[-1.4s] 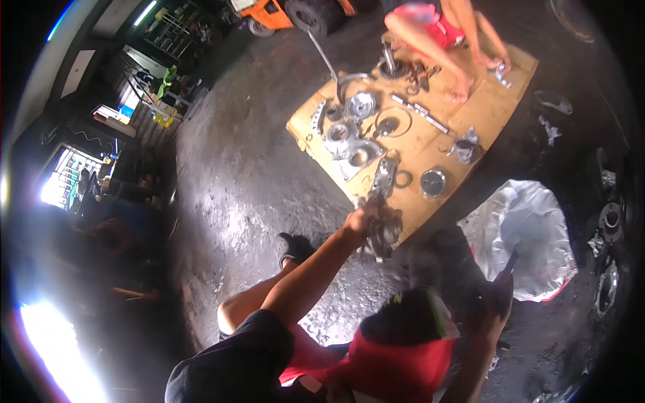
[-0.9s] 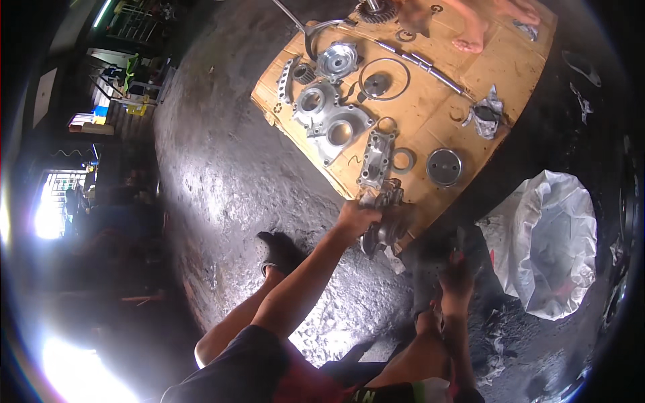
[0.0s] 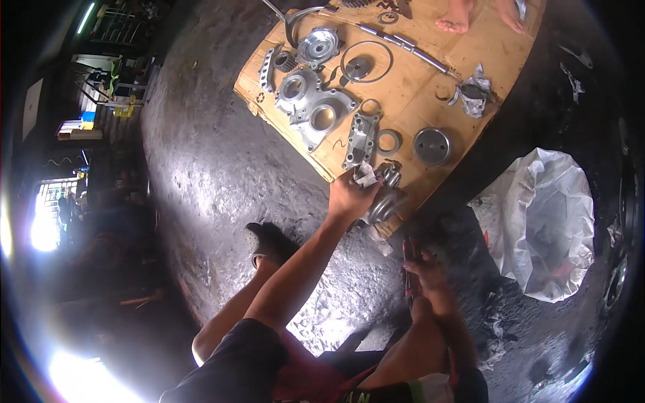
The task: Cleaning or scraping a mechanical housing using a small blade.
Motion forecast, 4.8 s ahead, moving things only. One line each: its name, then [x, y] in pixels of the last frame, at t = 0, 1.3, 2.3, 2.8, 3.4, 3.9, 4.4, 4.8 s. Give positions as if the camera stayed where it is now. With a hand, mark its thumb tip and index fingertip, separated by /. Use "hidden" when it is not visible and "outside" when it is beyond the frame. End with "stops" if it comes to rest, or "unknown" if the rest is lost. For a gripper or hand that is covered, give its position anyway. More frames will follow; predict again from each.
red and black utility knife: [410, 266] [411, 261] [416, 255] [417, 252] [413, 253] stops
small white rag: [365, 176] [371, 170] [385, 169] [392, 168] [390, 172] [387, 173] stops
left hand: [379, 177]/[366, 166] [385, 171]/[374, 168] [392, 171]/[381, 164] [395, 176]/[382, 163] [395, 180]/[382, 168] [394, 180]/[374, 162] [394, 179]/[378, 167] [393, 184]/[378, 172]

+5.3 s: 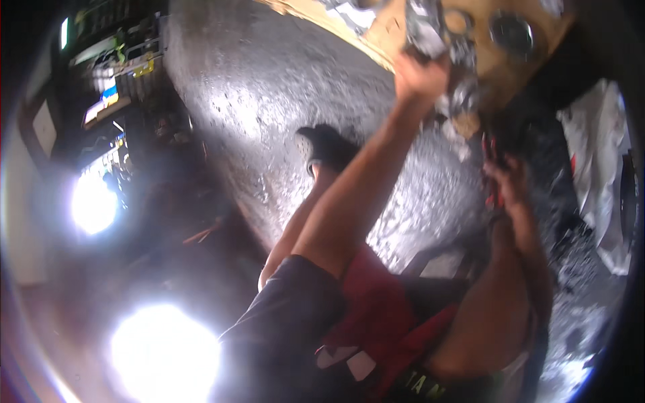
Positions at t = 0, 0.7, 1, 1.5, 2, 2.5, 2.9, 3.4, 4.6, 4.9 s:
round metal pump housing: [456, 83] [425, 93] [424, 93] [426, 89] [420, 91] [424, 88] [434, 86] [436, 88] [427, 82] [429, 81]
red and black utility knife: [490, 167] [467, 170] [457, 167] [456, 162] [443, 154] [444, 150] [447, 142] [448, 156] [452, 148] [458, 144]
small white rag: [426, 39] [361, 62] [362, 62] [365, 58] [363, 58] [369, 52] [385, 41] [391, 45] [373, 39] [372, 39]
left hand: [444, 49]/[435, 44] [384, 60]/[390, 60] [387, 59]/[391, 59] [393, 55]/[396, 52] [390, 53]/[401, 49] [394, 52]/[390, 44] [413, 46]/[404, 36] [417, 48]/[410, 43] [395, 44]/[392, 46] [397, 42]/[391, 45]
right hand: [488, 160]/[494, 152] [469, 185]/[471, 155] [467, 182]/[461, 149] [463, 177]/[459, 147] [455, 169]/[446, 144] [453, 159]/[451, 139] [453, 150]/[449, 130] [455, 165]/[451, 147] [455, 151]/[451, 137] [460, 150]/[461, 132]

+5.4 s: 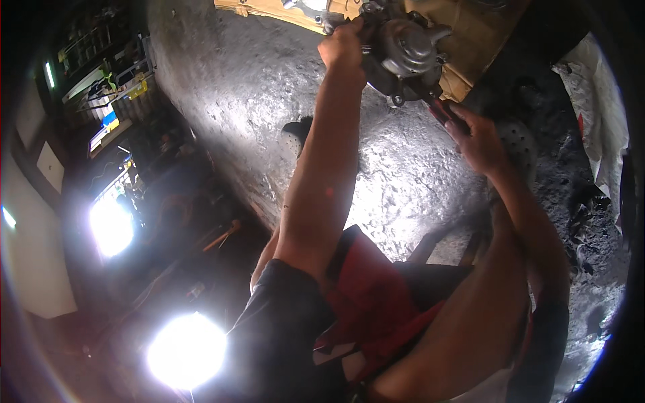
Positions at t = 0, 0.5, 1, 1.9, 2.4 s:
red and black utility knife: [444, 114] [438, 122] [441, 130] [430, 133] [429, 131]
small white rag: [333, 22] [333, 38] [331, 34] [332, 25] [332, 26]
right hand: [450, 119]/[450, 103] [446, 129]/[442, 111] [450, 144]/[443, 114] [444, 162]/[435, 120] [442, 156]/[435, 114]

